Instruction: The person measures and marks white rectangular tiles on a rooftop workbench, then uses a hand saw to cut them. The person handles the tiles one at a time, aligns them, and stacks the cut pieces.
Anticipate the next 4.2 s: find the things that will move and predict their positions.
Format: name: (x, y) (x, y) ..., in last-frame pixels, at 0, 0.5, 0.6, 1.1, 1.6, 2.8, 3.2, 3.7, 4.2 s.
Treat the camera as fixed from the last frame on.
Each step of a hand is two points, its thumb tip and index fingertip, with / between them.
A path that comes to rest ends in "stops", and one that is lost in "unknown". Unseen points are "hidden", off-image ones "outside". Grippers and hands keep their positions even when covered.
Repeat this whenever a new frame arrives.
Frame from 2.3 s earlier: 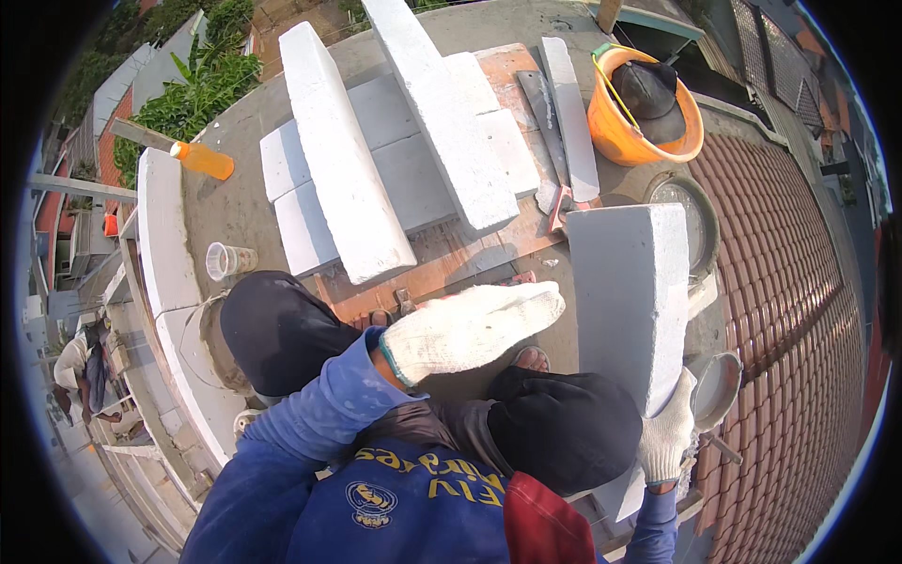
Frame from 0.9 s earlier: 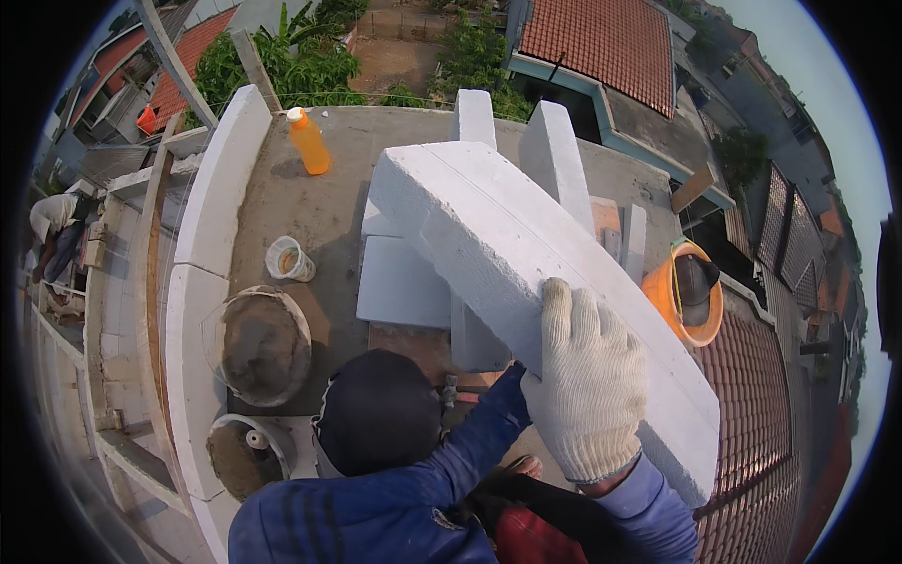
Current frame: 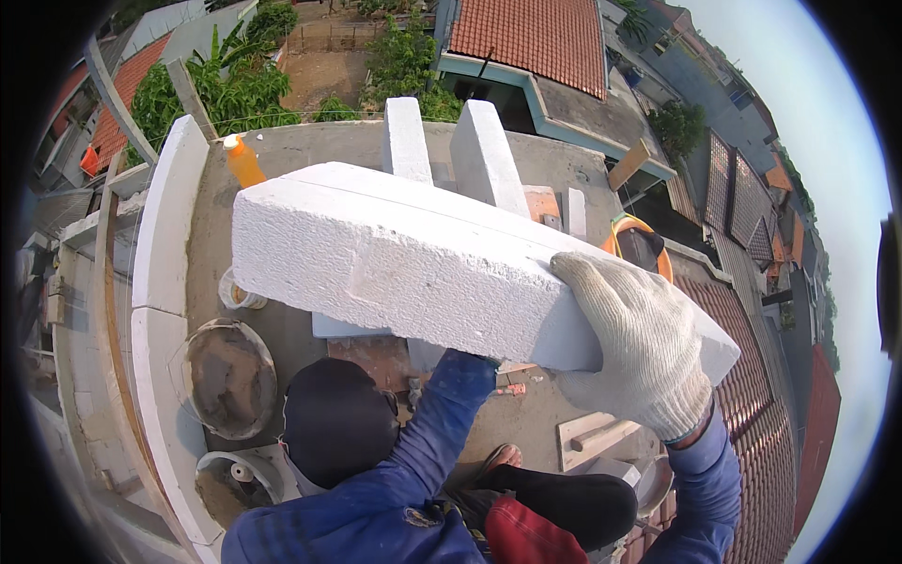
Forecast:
white rectangular block with marked line: (472, 268) (585, 300) (585, 292) (532, 258) (480, 220) (477, 236) (472, 236) (466, 222) (451, 234)
left hand: (454, 259)/(503, 245) (523, 229)/(546, 225) (523, 227)/(541, 223) (490, 222)/(466, 214) (441, 177)/(438, 187) (436, 170)/(434, 175) (435, 169)/(426, 161) (438, 177)/(406, 168) (431, 176)/(396, 165)
right hand: (570, 354)/(562, 263) (660, 256)/(673, 220) (655, 259)/(683, 227) (585, 269)/(566, 268) (529, 219)/(510, 225) (529, 210)/(519, 209) (519, 214)/(506, 219) (502, 222)/(516, 221) (511, 213)/(520, 215)

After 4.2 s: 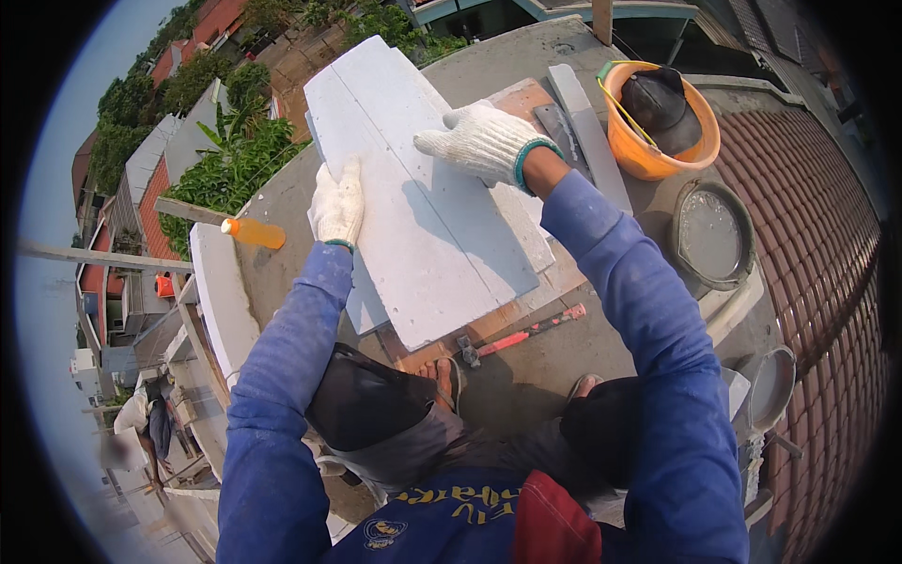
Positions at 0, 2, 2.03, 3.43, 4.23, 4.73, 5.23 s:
white rectangular block with marked line: (416, 190) (426, 188) (426, 188) (423, 198) (411, 150) (413, 153) (411, 166)
hand saw with red handle: (565, 147) (565, 147) (565, 147) (559, 132) (413, 99) (416, 80) (332, 85)
left hand: (351, 159)/(331, 166) (459, 203)/(424, 149) (428, 179)/(392, 138) (365, 128)/(326, 144) (386, 130)/(345, 141) (372, 123)/(349, 123) (365, 126)/(343, 127)
right hand: (418, 150)/(459, 136) (489, 146)/(496, 131) (500, 149)/(505, 134) (608, 235)/(612, 230) (488, 189)/(513, 181) (508, 144)/(531, 141) (439, 142)/(457, 141)

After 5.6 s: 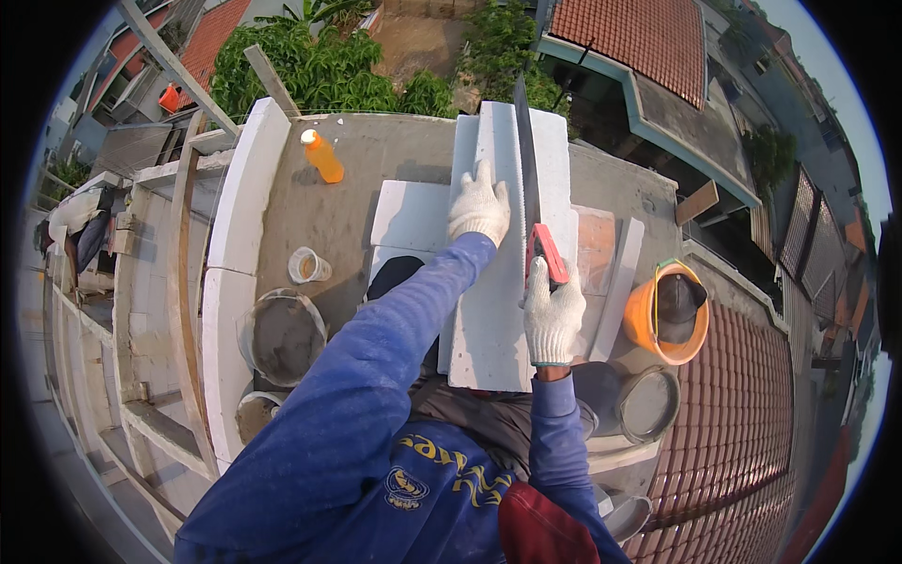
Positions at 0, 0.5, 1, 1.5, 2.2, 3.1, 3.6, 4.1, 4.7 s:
hand saw with red handle: (531, 195) (532, 195) (537, 169) (534, 136) (526, 187) (527, 144) (531, 137) (530, 144) (523, 185)
right hand: (539, 265)/(548, 263) (540, 265)/(549, 262) (551, 229)/(553, 235) (546, 189)/(547, 199) (548, 253)/(550, 256) (544, 203)/(549, 209) (539, 203)/(548, 211) (546, 199)/(549, 207) (538, 253)/(545, 254)

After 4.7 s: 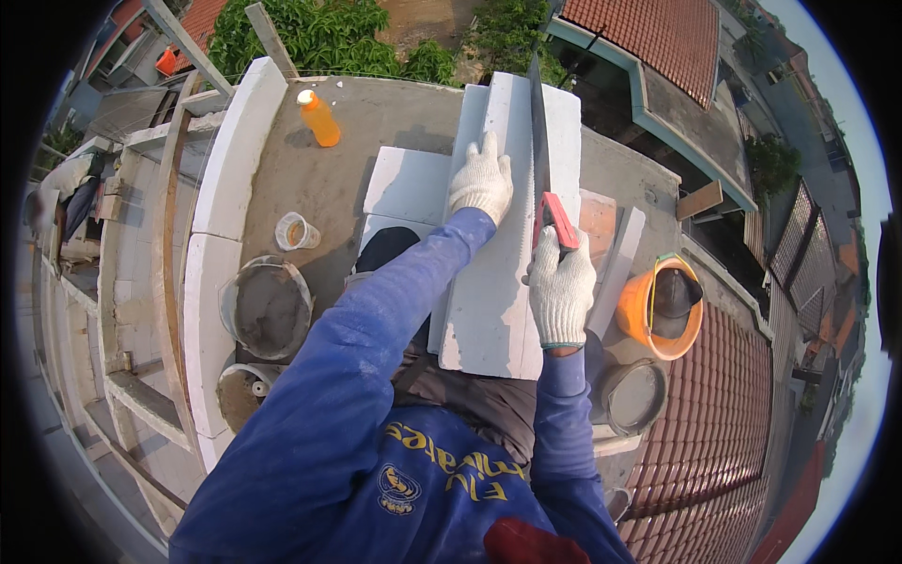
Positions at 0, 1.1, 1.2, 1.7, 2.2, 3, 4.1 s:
hand saw with red handle: (541, 162) (551, 227) (554, 239) (551, 232) (551, 240) (517, 107) (505, 108)
left hand: (505, 163)/(492, 140) (507, 161)/(493, 140) (512, 161)/(498, 140) (510, 161)/(496, 136) (510, 163)/(495, 138) (491, 144)/(475, 122) (487, 136)/(474, 122)
right hand: (550, 236)/(555, 237) (555, 317)/(559, 313) (554, 341)/(561, 333) (558, 318)/(559, 313) (553, 343)/(560, 334) (539, 182)/(556, 182) (489, 308)/(526, 302)

